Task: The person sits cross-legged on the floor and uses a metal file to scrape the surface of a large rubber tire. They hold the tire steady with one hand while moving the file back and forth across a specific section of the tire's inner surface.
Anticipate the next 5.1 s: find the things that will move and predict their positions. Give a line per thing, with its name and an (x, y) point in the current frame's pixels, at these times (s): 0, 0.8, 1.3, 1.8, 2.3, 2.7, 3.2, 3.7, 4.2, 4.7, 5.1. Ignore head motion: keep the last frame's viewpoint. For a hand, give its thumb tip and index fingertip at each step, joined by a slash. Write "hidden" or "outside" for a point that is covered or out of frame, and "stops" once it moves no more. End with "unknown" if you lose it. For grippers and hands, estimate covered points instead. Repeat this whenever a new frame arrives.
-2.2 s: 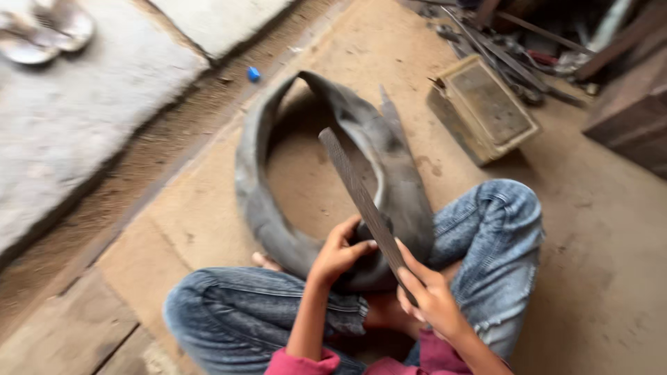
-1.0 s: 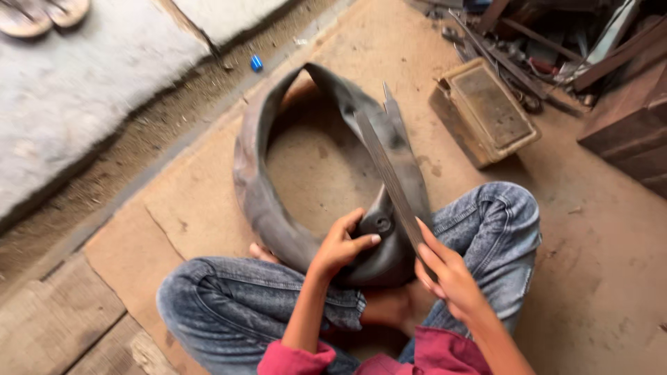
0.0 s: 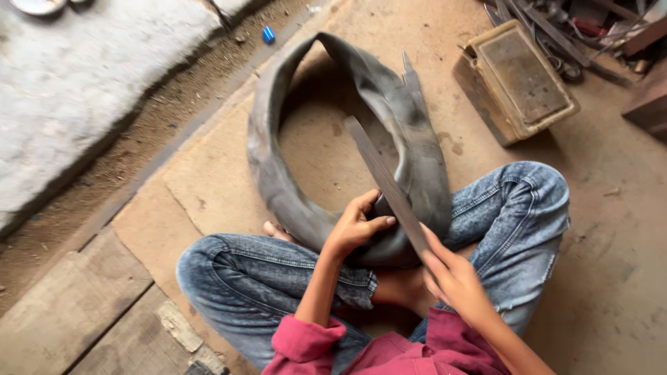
long metal file: (395, 196) (375, 173) (372, 190) (414, 231) (416, 237) (410, 160) (377, 158) (406, 211) (410, 208) (391, 166) (381, 170)
gray rubber tire tube: (349, 152) (343, 145) (344, 145) (337, 146) (333, 144) (343, 147) (339, 144) stops
left hand: (393, 221)/(397, 198) (387, 218)/(392, 194) (389, 217)/(393, 203) (388, 219)/(390, 197) (386, 223)/(389, 203) (394, 225)/(392, 201) (390, 224)/(399, 194) (391, 222)/(397, 195) (389, 215)/(387, 198) (388, 213)/(384, 195) (388, 212)/(379, 202)
right hand: (425, 258)/(416, 228) (409, 222)/(395, 199) (410, 248)/(399, 220) (448, 293)/(440, 257) (456, 305)/(447, 267) (434, 223)/(428, 193) (406, 206)/(399, 180) (439, 278)/(432, 245) (449, 284)/(441, 246) (423, 227)/(412, 198) (403, 231)/(400, 199)

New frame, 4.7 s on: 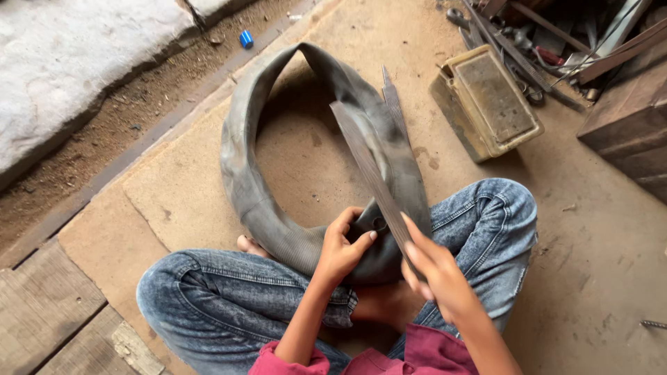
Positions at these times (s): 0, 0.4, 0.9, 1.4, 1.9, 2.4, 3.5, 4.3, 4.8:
long metal file: (378, 187) (368, 191) (385, 241) (397, 257) (382, 198) (376, 179) (405, 264) (382, 210) (410, 266)
gray rubber tire tube: (324, 165) (327, 162) (328, 164) (327, 170) (330, 168) (329, 166) (331, 161) (340, 162) (334, 162)
right hand: (410, 249)/(398, 220) (389, 252)/(386, 220) (413, 310)/(412, 271) (429, 318)/(416, 278) (405, 256)/(396, 223) (395, 225)/(388, 198) (440, 332)/(432, 294) (409, 274)/(402, 241) (450, 334)/(442, 297)

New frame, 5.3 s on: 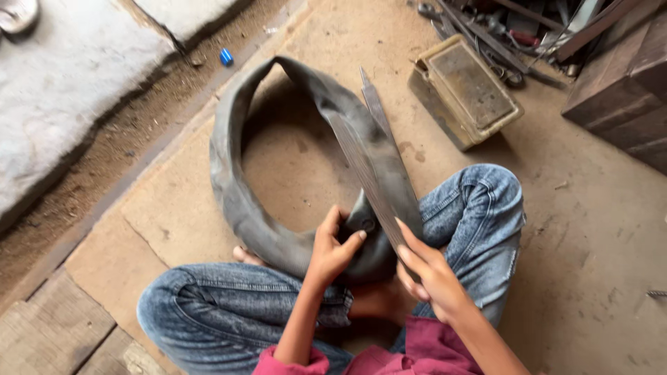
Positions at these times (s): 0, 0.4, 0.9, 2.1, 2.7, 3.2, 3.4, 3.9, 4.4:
long metal file: (374, 195) (415, 266) (354, 203) (368, 218) (405, 256) (406, 239) (422, 272) (369, 176) (379, 239)
left hand: (363, 233)/(353, 225) (361, 233)/(359, 222) (361, 238)/(358, 223) (364, 235)/(361, 206) (364, 237)/(356, 230) (368, 235)/(364, 220) (364, 231)/(361, 214) (369, 238)/(362, 228) (362, 230)/(359, 222)
right hand: (402, 251)/(392, 223) (460, 333)/(452, 298) (385, 259)/(378, 229) (405, 284)/(401, 251) (443, 323)/(437, 287) (440, 304)/(432, 271) (465, 344)/(458, 311) (395, 227)/(388, 203) (418, 302)/(415, 269)

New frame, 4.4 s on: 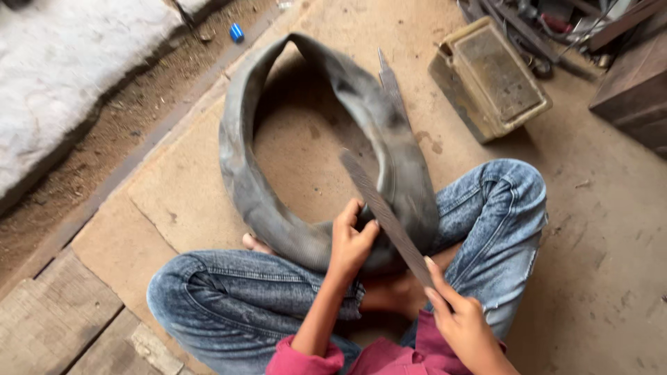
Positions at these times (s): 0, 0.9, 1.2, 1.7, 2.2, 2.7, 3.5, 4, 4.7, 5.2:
long metal file: (394, 229) (375, 190) (392, 180) (376, 175) (405, 237) (399, 210) (413, 245) (375, 153) (416, 251) (413, 245)
right hand: (431, 295)/(431, 262) (410, 258)/(407, 227) (421, 249)/(416, 217) (406, 235)/(403, 205) (435, 301)/(434, 268) (441, 288)/(433, 252) (446, 311)/(441, 299) (413, 212)/(410, 229) (454, 311)/(440, 311) (451, 315)/(447, 332)

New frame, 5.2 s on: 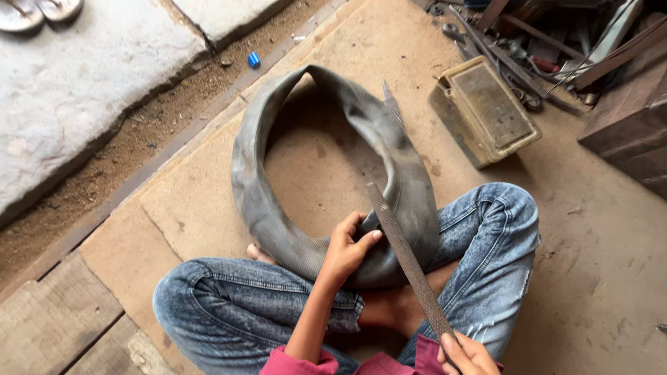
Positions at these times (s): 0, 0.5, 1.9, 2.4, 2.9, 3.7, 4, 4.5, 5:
long metal file: (411, 268) (385, 239) (390, 230) (396, 253) (380, 197) (394, 234) (377, 211) (418, 271) (381, 198)
gray rubber tire tube: (335, 178) (341, 180) (360, 181) (366, 181) (362, 176) (339, 177) (333, 174) (330, 171) (335, 175)
left hand: (379, 234)/(377, 223) (382, 233)/(385, 214) (390, 231)/(392, 216) (387, 229)/(390, 215) (389, 225)/(387, 219) (378, 228)/(374, 220) (373, 226)/(366, 216) stops
right hand: (447, 339)/(443, 357) (414, 286)/(409, 306) (424, 272)/(418, 282) (436, 313)/(443, 306) (415, 250)/(414, 268) (435, 292)/(432, 308) (420, 267)/(418, 290) (451, 313)/(448, 338) (422, 257)/(418, 283)

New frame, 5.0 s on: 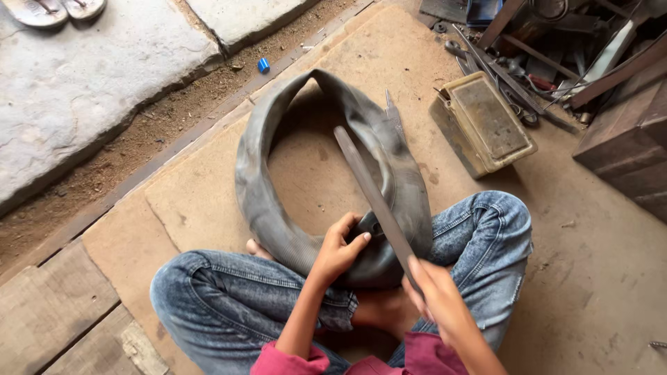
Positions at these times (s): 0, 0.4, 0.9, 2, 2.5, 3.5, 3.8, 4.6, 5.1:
long metal file: (378, 205) (375, 215) (397, 265) (386, 236) (373, 185) (400, 270) (382, 205) (394, 236) (369, 193)
right hand: (417, 264)/(413, 290) (411, 270)/(405, 294) (433, 318)/(432, 345) (430, 295)/(430, 320) (407, 233)/(401, 253) (446, 335)/(440, 356) (412, 267)/(406, 286) (440, 303)/(435, 323) (401, 247)/(400, 265)

